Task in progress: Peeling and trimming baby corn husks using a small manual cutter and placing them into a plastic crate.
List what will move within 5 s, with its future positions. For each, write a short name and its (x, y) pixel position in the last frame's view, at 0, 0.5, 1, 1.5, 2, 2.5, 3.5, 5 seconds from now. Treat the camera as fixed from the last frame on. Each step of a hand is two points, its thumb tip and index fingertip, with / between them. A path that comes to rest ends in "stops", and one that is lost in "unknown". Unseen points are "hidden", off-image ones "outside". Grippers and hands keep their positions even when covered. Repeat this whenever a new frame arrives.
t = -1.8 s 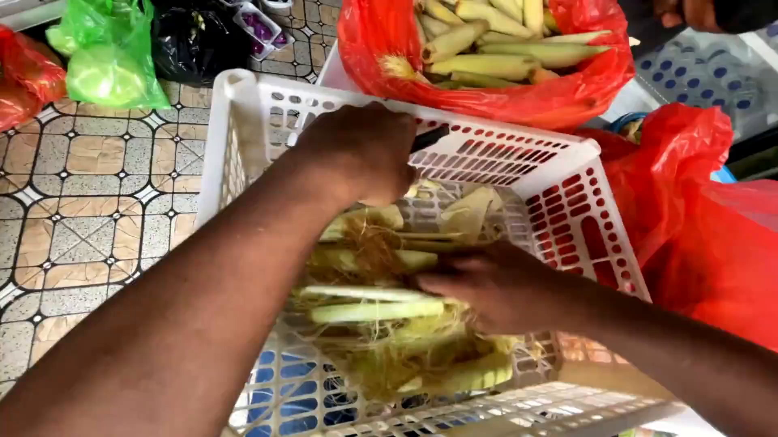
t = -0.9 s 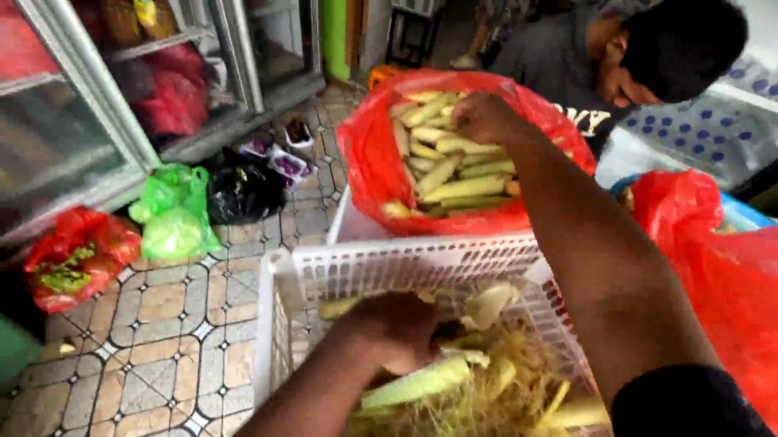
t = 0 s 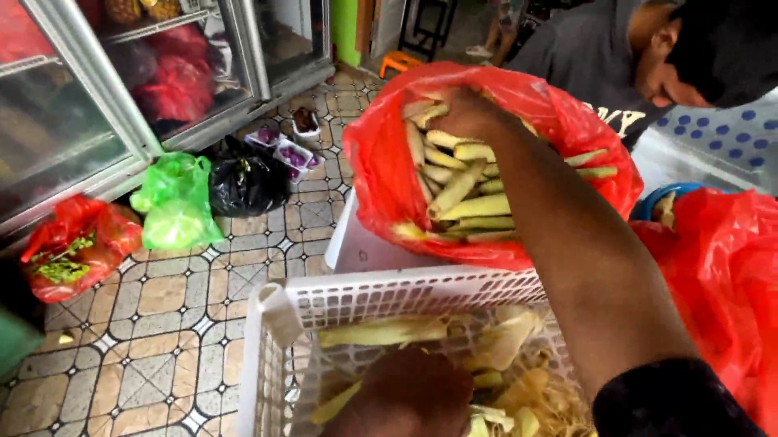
small black-handled knife: hidden hidden (478, 393) (492, 384) (509, 374) outside (600, 414) (572, 397)
baby corn ear: hidden hidden hidden hidden (522, 71) outside outside outside
left hand: (453, 429)/(451, 403) (472, 424)/(442, 399) (470, 434)/(450, 387) (473, 422)/(445, 383) (536, 416)/(483, 386) outside (634, 413)/(653, 408) (580, 382)/(615, 397)
right hand: (426, 125)/(430, 93) (448, 108)/(444, 100) (487, 144)/(485, 130) (487, 125)/(491, 126) (540, 40)/(540, 50) outside/(723, 406) (673, 433)/(697, 409) outside/(654, 433)

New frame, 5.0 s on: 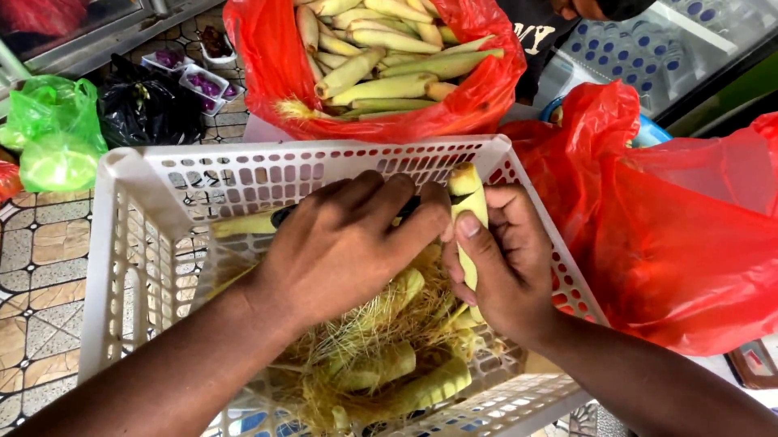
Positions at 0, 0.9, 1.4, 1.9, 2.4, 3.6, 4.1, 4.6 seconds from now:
small black-handled knife: (405, 208) (399, 209) (401, 206) (397, 204) (393, 207) (395, 203) (394, 199) (421, 187)
baby corn ear: (469, 231) (467, 228) (463, 226) (461, 217) (459, 218) (456, 232) (456, 226) (461, 182)
right hand: (466, 225)/(464, 226) (444, 232)/(448, 224) (438, 232)/(451, 221) (448, 221)/(443, 218) (448, 219)/(473, 210) (458, 214)/(454, 220) (476, 194)/(434, 225) (468, 201)/(456, 152)

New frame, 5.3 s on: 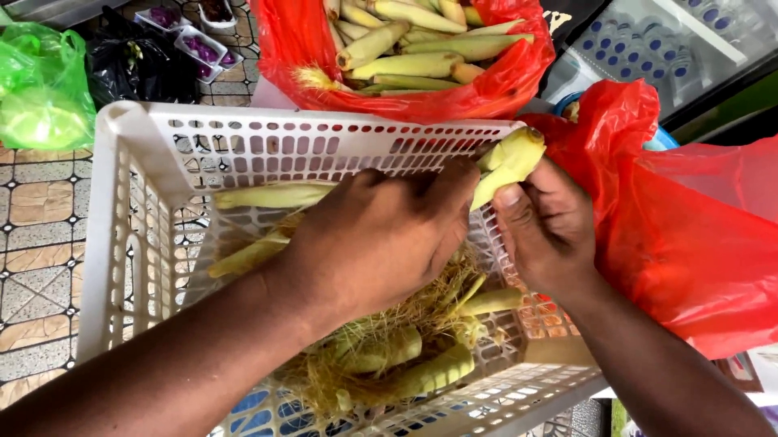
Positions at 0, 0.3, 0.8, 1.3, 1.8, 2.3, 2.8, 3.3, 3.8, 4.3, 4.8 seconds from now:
small black-handled knife: (477, 172) (473, 173) hidden hidden hidden hidden (271, 283) stops
baby corn ear: (504, 171) (512, 167) (559, 151) (512, 176) (469, 195) (464, 185) (521, 165) (510, 176) (484, 178) (537, 167) (477, 150)
left hand: (461, 206)/(488, 149) (461, 209)/(486, 153) (429, 224)/(440, 191) (454, 242)/(398, 247) (456, 222)/(436, 229) (434, 200)/(429, 200) (316, 229)/(350, 234) (426, 239)/(468, 176) (376, 220)/(387, 189) (403, 263)/(400, 185) (439, 191)/(448, 174)
right hand: (504, 192)/(481, 152) (513, 192)/(492, 154) (596, 161)/(572, 135) (544, 173)/(525, 132) (484, 202)/(477, 168) (489, 175)/(482, 153) (554, 149)/(561, 138) (543, 171)/(550, 143) (517, 183)/(525, 156) (560, 165)/(560, 139) (441, 266)/(458, 275)

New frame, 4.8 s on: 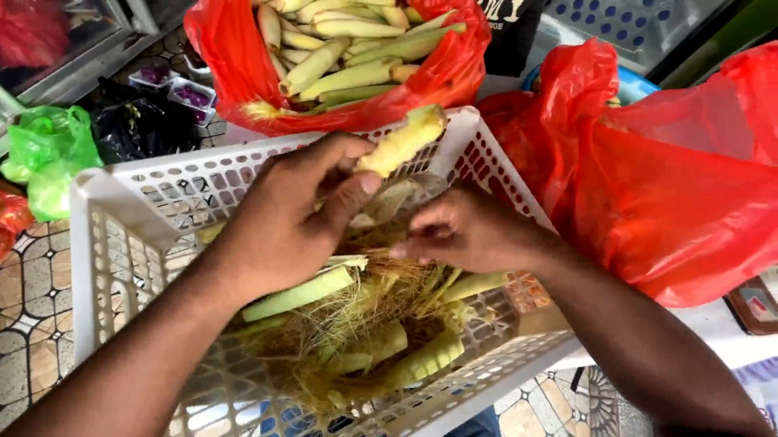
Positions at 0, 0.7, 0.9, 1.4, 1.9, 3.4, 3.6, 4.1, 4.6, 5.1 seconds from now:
small black-handled knife: (235, 301) (235, 301) (235, 301) (235, 301) hidden hidden hidden hidden hidden (281, 282)
baby corn ear: (395, 148) (361, 164) (374, 180) (657, 76) outside hidden hidden hidden hidden hidden
baby corn ear: hidden hidden hidden hidden hidden hidden hidden (375, 33) outside (443, 107)
left hand: (367, 191)/(376, 175) (338, 188)/(350, 163) (346, 206)/(362, 180) (331, 260)/(373, 203) (337, 272)/(362, 224) (346, 269)/(347, 248) (346, 273)/(347, 252) (322, 267)/(359, 244) (259, 233)/(278, 242) (283, 288)/(290, 252)
right hand: (400, 259)/(420, 264) (424, 220)/(417, 123) (423, 201)/(421, 154) (673, 89)/(675, 79) outside outside (382, 9)/(383, 12) (355, 32)/(351, 24) outside (451, 101)/(423, 102)

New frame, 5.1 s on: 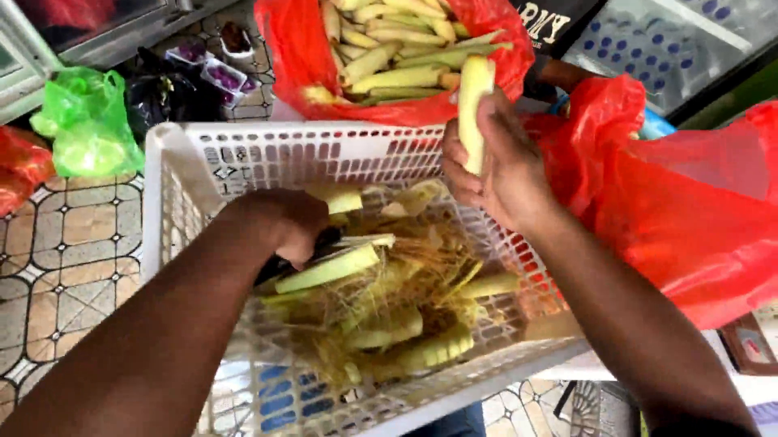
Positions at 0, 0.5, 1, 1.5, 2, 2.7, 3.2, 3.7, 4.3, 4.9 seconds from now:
small black-handled knife: (298, 256) (414, 133) (422, 132) (434, 133) (429, 140) (434, 140) (437, 139) (436, 143) (425, 137) (437, 146)
baby corn ear: (474, 112) (465, 140) (446, 148) (450, 144) (445, 146) (469, 141) (460, 144) (460, 146) (487, 137) (463, 143)
left hand: (296, 264)/(305, 233) (406, 159)/(399, 147) (391, 148)/(402, 122) (392, 146)/(397, 138) (398, 147)/(401, 135) (402, 139)/(398, 145) (393, 145)/(401, 143) (394, 145)/(397, 149) (392, 127)/(391, 138) (393, 135)/(394, 153)
right hand: (484, 106)/(456, 105) (453, 137)/(453, 112) (426, 163)/(441, 141) (427, 156)/(449, 134) (441, 162)/(442, 153) (466, 149)/(475, 134) (445, 158)/(462, 141) (446, 160)/(463, 149) (482, 147)/(486, 125) (447, 161)/(471, 144)

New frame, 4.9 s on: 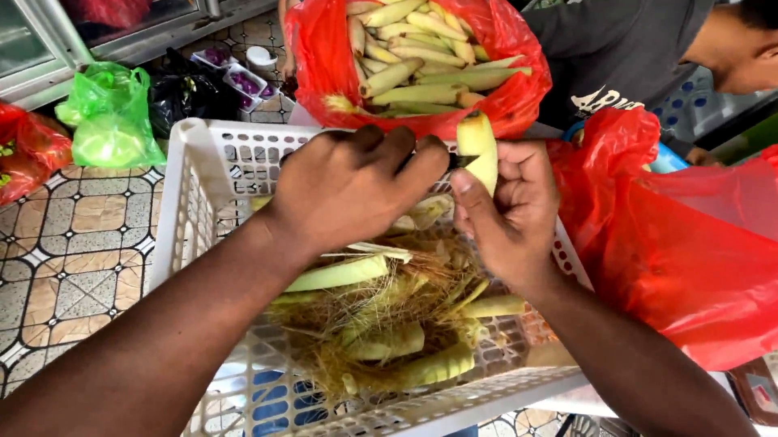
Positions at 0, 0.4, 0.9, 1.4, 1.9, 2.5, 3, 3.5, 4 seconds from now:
small black-handled knife: (455, 160) (450, 151) (455, 160) (458, 166) (461, 173) (449, 158) (446, 160) (402, 213) (369, 252)
baby corn ear: (479, 160) (507, 156) (482, 164) (514, 169) (482, 164) (486, 144) (489, 147) (568, 113) (453, 172)
left hand: (409, 147)/(409, 165) (414, 137)/(409, 152) (411, 147)/(416, 160) (394, 123)/(396, 124) (455, 194)/(457, 152) (450, 180)/(444, 151) (450, 180)/(445, 141) (404, 225)/(411, 216) (459, 186)/(462, 168)
right hand: (461, 177)/(486, 162) (510, 159)/(514, 142) (483, 175)/(494, 156) (523, 178)/(517, 173) (499, 173)/(494, 158) (486, 169)/(479, 138) (488, 164)/(480, 132) (599, 126)/(601, 73) (482, 166)/(464, 121)

